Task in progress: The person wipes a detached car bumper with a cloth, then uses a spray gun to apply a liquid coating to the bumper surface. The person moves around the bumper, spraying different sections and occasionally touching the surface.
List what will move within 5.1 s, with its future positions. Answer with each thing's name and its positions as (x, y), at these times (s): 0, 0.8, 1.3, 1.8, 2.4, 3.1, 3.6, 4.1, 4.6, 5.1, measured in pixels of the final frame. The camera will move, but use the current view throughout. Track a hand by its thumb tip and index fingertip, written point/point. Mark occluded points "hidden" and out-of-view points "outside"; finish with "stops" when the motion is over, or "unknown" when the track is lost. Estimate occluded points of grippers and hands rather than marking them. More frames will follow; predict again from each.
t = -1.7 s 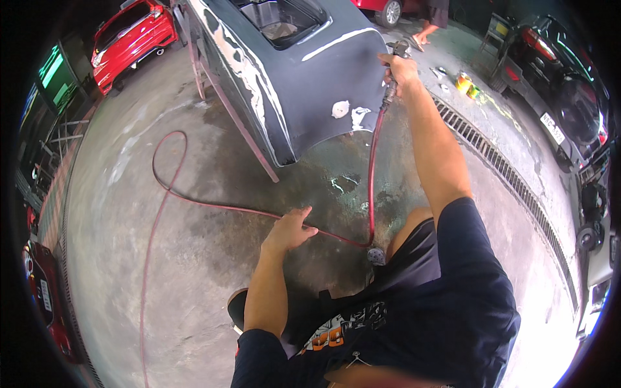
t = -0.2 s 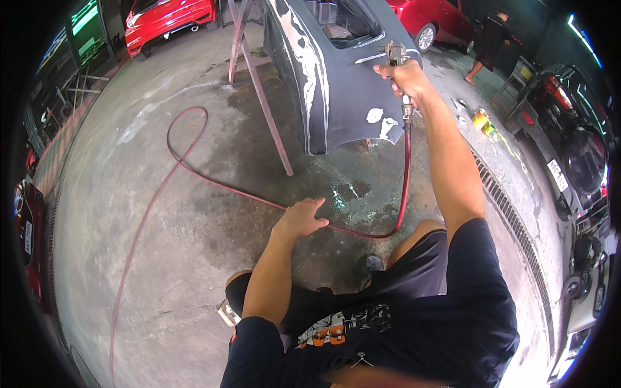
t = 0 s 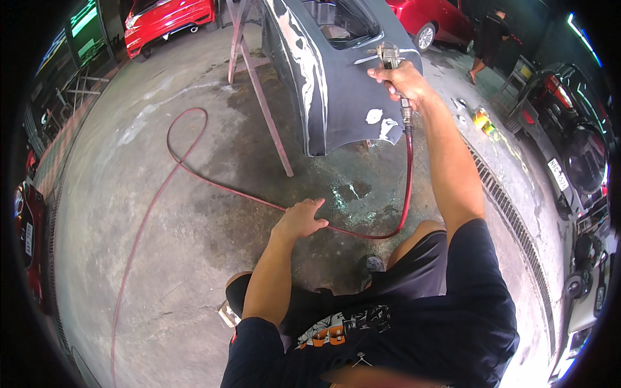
metal air spray gun: (394, 72) (390, 82) (383, 65) (379, 62) (379, 60) (361, 107) (319, 154) (331, 137) (343, 164) (339, 77)
red air hose: (247, 195) (310, 165) (296, 162) (290, 164) (284, 168) (269, 177) (235, 203) (236, 201) (244, 199) (238, 152)
left hand: (324, 224)/(321, 199) (312, 242)/(306, 223) (316, 238)/(311, 220) (318, 237)/(313, 219) (319, 236)/(314, 217) (325, 232)/(320, 212) (319, 170)/(302, 152) (326, 159)/(299, 137) (332, 175)/(304, 153) (385, 238)/(405, 210)
right hand: (369, 73)/(381, 78) (373, 90)/(385, 96) (364, 72)/(375, 80) (360, 69)/(373, 77) (359, 68)/(371, 76) (339, 118)/(353, 124) (321, 168)/(328, 154) (329, 157)/(339, 142) (347, 176)/(354, 161) (325, 115)/(333, 95)

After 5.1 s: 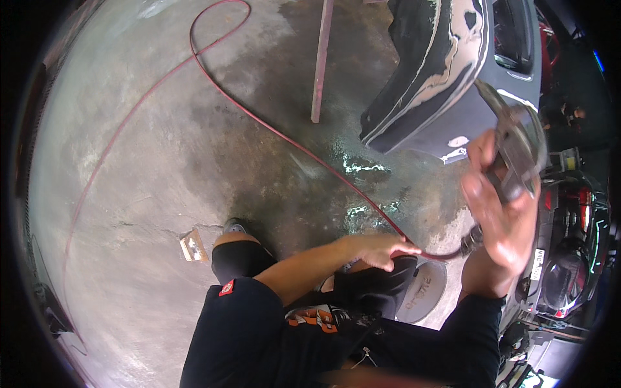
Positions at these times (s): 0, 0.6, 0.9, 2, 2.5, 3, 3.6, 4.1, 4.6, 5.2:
metal air spray gun: (512, 145) (512, 96) (531, 64) hidden outside outside outside (358, 21) outside (357, 80)
red air hose: (277, 132) (274, 48) (223, 33) hidden outside outside outside outside outside outside
left hand: (385, 267)/(418, 250) (276, 270)/(273, 247) (159, 310)/(152, 297) (69, 125)/(73, 128) (149, 2)/(156, 8) outside outside outside outside outside
right hand: (457, 179)/(479, 151) (511, 121)/(515, 127) (515, 73)/(523, 106) unknown

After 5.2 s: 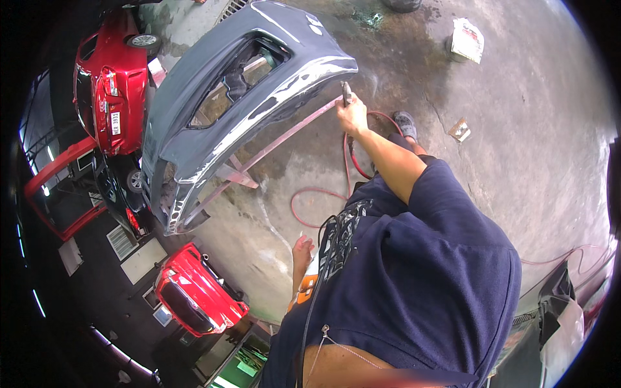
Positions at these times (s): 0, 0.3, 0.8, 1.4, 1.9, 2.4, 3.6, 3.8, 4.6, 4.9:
metal air spray gun: (346, 94) (369, 82) (347, 88) (365, 78) (359, 88) (353, 89) (362, 82) (361, 80) (370, 82) (360, 80)
red air hose: (347, 170) (347, 165) (350, 160) (352, 154) (355, 151) (356, 150) (353, 150) (353, 151) (352, 152) (354, 145)
left hand: (309, 240)/(306, 234) (309, 239)/(305, 234) (308, 236)/(304, 231) (305, 240)/(300, 235) (303, 233)/(298, 228) (304, 231)/(299, 226) (306, 226)/(300, 221) (305, 226)/(301, 221) (306, 231)/(302, 226) (308, 232)/(303, 227)
right hand: (339, 101)/(344, 100) (354, 87)/(359, 90) (334, 98)/(340, 100) (351, 87)/(356, 89) (345, 96)/(351, 98) (341, 97)/(350, 100) (351, 93)/(355, 91) (349, 91)/(355, 91) (356, 89)/(363, 94) (350, 89)/(353, 93)

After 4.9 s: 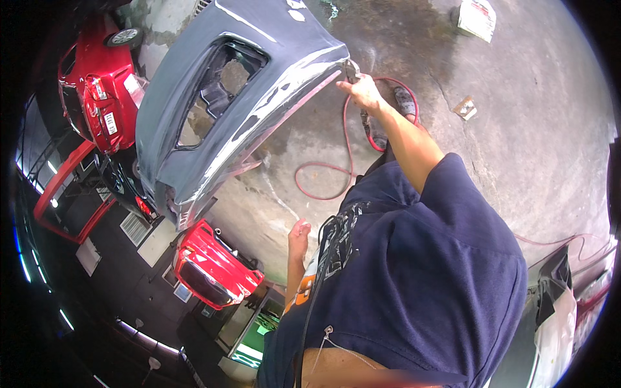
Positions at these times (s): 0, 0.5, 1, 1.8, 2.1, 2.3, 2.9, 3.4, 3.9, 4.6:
metal air spray gun: (351, 73) (349, 68) (351, 68) (356, 71) (362, 82) (368, 88) (336, 121) (344, 146) (327, 175) (324, 174)
red air hose: (348, 145) (349, 144) (348, 144) (342, 150) (353, 140) (409, 132) (357, 126) (354, 125) (352, 143) (350, 138)
left hand: (308, 226)/(304, 219) (306, 222)/(302, 215) (317, 221)/(315, 214) (335, 206)/(329, 199) (334, 158)/(328, 139) (358, 144)/(352, 117) (348, 143)/(339, 136) (352, 169)/(345, 163) (341, 193)/(335, 192) (340, 193)/(335, 188)
right hand: (340, 84)/(345, 87) (336, 81)/(346, 85) (338, 81)/(346, 77) (341, 85)/(348, 87) (347, 87)/(355, 89) (353, 86)/(351, 101) (438, 222)/(443, 213) (416, 137)/(424, 123) (343, 89)/(321, 61) (347, 73)/(340, 49)

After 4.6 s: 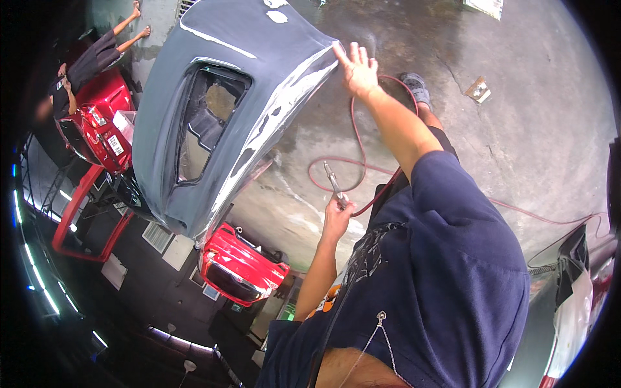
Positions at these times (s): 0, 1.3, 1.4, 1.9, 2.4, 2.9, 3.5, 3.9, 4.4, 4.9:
metal air spray gun: (335, 185) (338, 172) (339, 168) (357, 109) (341, 78) (321, 91) (311, 88) (289, 136) (265, 162) (252, 174)
red air hose: (359, 144) (356, 144) (356, 144) (382, 188) (346, 173) (347, 179) (348, 184) (348, 184) (344, 199) (346, 205)
left hand: (354, 205)/(348, 199) (356, 191)/(348, 184) (357, 189)/(349, 182) (364, 177)/(346, 151) (340, 223)/(337, 216) (340, 212)/(335, 203) (346, 214)/(341, 204) (347, 212)/(341, 202) (348, 214)/(345, 204) (346, 213)/(340, 204)
right hand: (347, 72)/(335, 46) (360, 107)/(362, 96) (356, 123)/(356, 109) (343, 116)/(341, 106) (327, 93)/(354, 99) (306, 110)/(331, 108) (302, 111)/(325, 109) (288, 156)/(301, 144) (267, 175)/(276, 165) (256, 189)/(260, 178)

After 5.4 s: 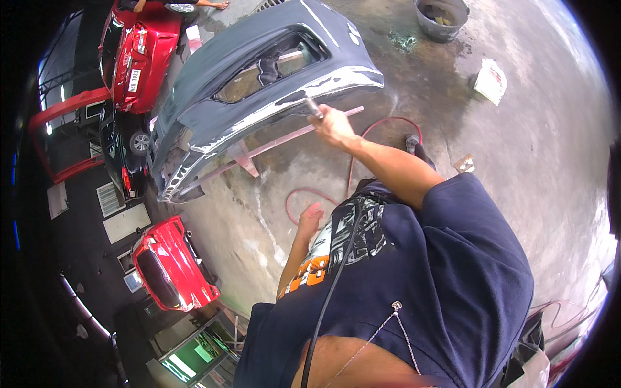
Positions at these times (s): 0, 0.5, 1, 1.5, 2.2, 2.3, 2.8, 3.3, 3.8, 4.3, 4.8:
metal air spray gun: (314, 109) (359, 101) (389, 99) (378, 108) (377, 106) (375, 108) (380, 105) (373, 108) (377, 102) (376, 103) (351, 109)
red air hose: (350, 170) (361, 160) (362, 154) (363, 160) (365, 156) (366, 154) (366, 157) (364, 160) (361, 159) (363, 161) (364, 166)
left hand: (322, 211)/(319, 203) (317, 214)/(316, 205) (318, 219)/(315, 212) (322, 227)/(317, 220) (321, 216)/(319, 214) (322, 216)/(321, 219) (334, 216)/(334, 213) (330, 216)/(329, 212) (329, 220)/(327, 214) (327, 217)/(326, 213) (329, 215)/(328, 210)
right hand: (310, 120)/(318, 118) (354, 106)/(360, 110) (379, 105)/(384, 106) (380, 114)/(382, 114) (375, 111)/(379, 111) (372, 113)/(376, 114) (375, 110)/(381, 113) (367, 113)/(374, 115) (369, 108)/(374, 107) (368, 107)/(373, 109) (344, 111)/(348, 117)

